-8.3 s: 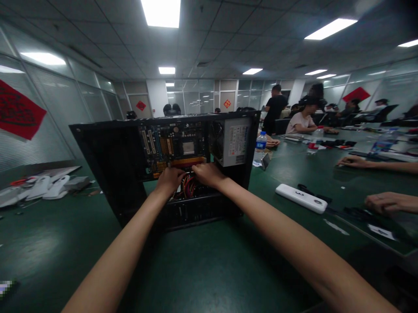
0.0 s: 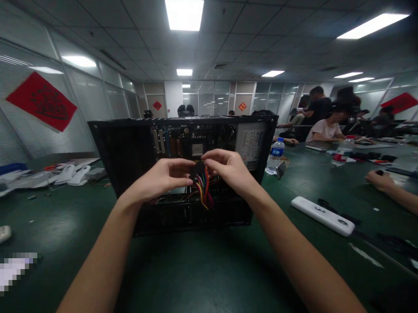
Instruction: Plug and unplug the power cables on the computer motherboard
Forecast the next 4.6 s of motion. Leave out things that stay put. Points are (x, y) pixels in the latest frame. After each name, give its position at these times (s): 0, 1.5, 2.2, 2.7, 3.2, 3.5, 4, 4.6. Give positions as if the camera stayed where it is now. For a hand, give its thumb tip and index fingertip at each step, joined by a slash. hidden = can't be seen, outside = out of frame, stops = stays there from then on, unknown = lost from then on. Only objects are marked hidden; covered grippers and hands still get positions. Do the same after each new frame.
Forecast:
left hand: (195, 184)/(199, 167) (197, 179)/(197, 167) (197, 179)/(199, 169) (195, 186)/(199, 170) (199, 189)/(200, 171) stops
right hand: (203, 163)/(200, 161) (198, 174)/(189, 165) (197, 176)/(189, 165) (193, 183)/(184, 166) (195, 185)/(185, 166) (193, 184)/(185, 164) (199, 178)/(192, 160) (196, 184)/(188, 162)

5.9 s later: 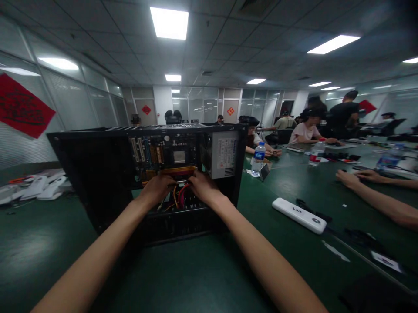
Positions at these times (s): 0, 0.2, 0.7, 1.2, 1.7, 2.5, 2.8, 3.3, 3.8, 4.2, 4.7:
left hand: (173, 187)/(179, 186) (173, 187)/(179, 185) (174, 187)/(179, 185) (175, 186)/(177, 188) (176, 187)/(178, 186) (178, 188)/(172, 193) (178, 187)/(170, 195) (178, 187)/(172, 192) (173, 179)/(175, 166) stops
right hand: (192, 184)/(189, 185) (191, 186)/(190, 187) (190, 191)/(190, 190) (183, 184)/(183, 184) (184, 185)/(184, 184) (184, 184)/(184, 183) (187, 185)/(186, 184) (190, 183)/(189, 185) (190, 183)/(188, 186) (177, 166)/(176, 152) (177, 171)/(175, 164)

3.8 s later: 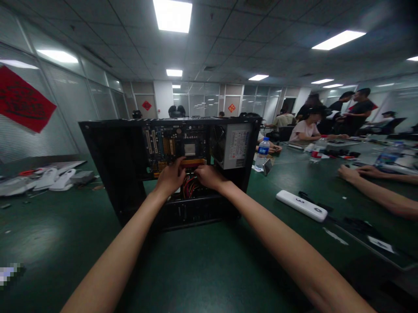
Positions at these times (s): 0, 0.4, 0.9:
right hand: (198, 175)/(196, 177) (187, 158)/(185, 145) (188, 163)/(186, 156)

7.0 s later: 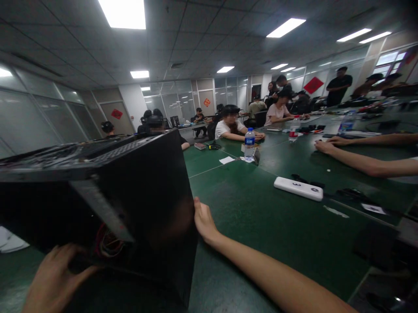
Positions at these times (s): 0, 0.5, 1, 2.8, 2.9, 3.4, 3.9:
open black computer case: (108, 222) (158, 189) (182, 182) (171, 182) stops
multicolored power cable bundle with black connector: (109, 243) (109, 243) (109, 243) (188, 182) (188, 183) (192, 184) (195, 190)
right hand: (196, 198)/(193, 215) (226, 162)/(217, 174) (251, 135)/(248, 144) (183, 173)/(191, 182) (182, 173)/(189, 183) (185, 179)/(189, 185) (187, 189)/(188, 193)

